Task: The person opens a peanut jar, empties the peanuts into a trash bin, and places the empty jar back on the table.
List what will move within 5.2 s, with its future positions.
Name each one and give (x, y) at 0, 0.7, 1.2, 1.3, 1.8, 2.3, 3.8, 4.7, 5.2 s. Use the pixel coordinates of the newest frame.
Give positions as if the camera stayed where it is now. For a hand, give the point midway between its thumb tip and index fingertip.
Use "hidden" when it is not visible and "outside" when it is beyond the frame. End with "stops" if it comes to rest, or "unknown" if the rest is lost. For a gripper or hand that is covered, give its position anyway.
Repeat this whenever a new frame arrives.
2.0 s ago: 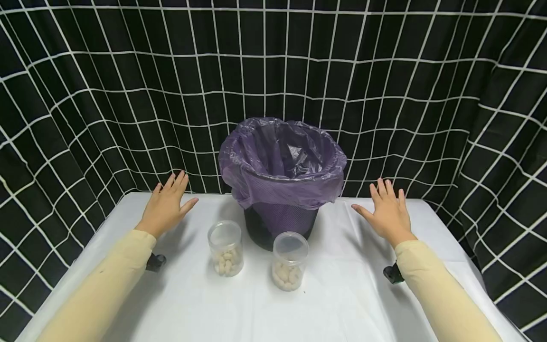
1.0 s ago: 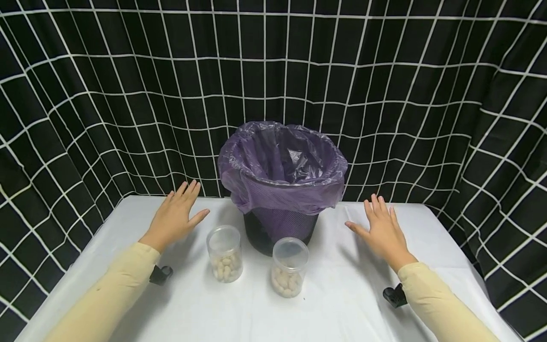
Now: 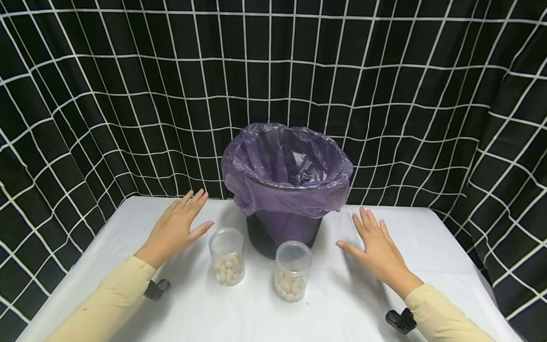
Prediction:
left hand: (228, 204) (234, 212) (235, 219) (236, 219) (240, 226) (249, 232) (280, 265) (285, 262) (286, 262)
right hand: (352, 222) (346, 230) (340, 234) (338, 235) (326, 240) (319, 245) (309, 255) (305, 250) (303, 247)

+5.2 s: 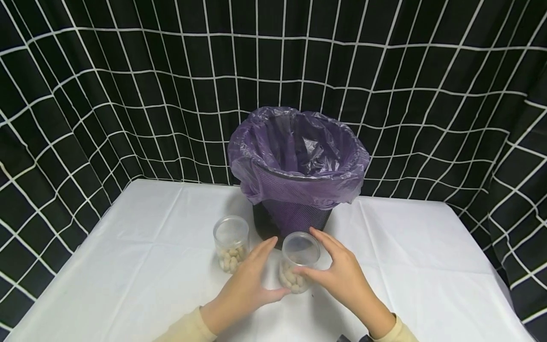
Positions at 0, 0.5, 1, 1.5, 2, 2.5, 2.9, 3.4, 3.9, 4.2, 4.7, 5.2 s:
clear plastic peanut jar with lid: (298, 262) (298, 262) (299, 261) (299, 261) (299, 261) (298, 252) (298, 238) (299, 233) stops
left hand: (293, 255) (295, 254) (306, 258) (305, 256) (305, 259) (303, 250) (302, 237) (299, 232) (298, 233) (295, 231) stops
right hand: (312, 240) (311, 240) (310, 240) (311, 240) (311, 241) (313, 233) (319, 222) (320, 217) stops

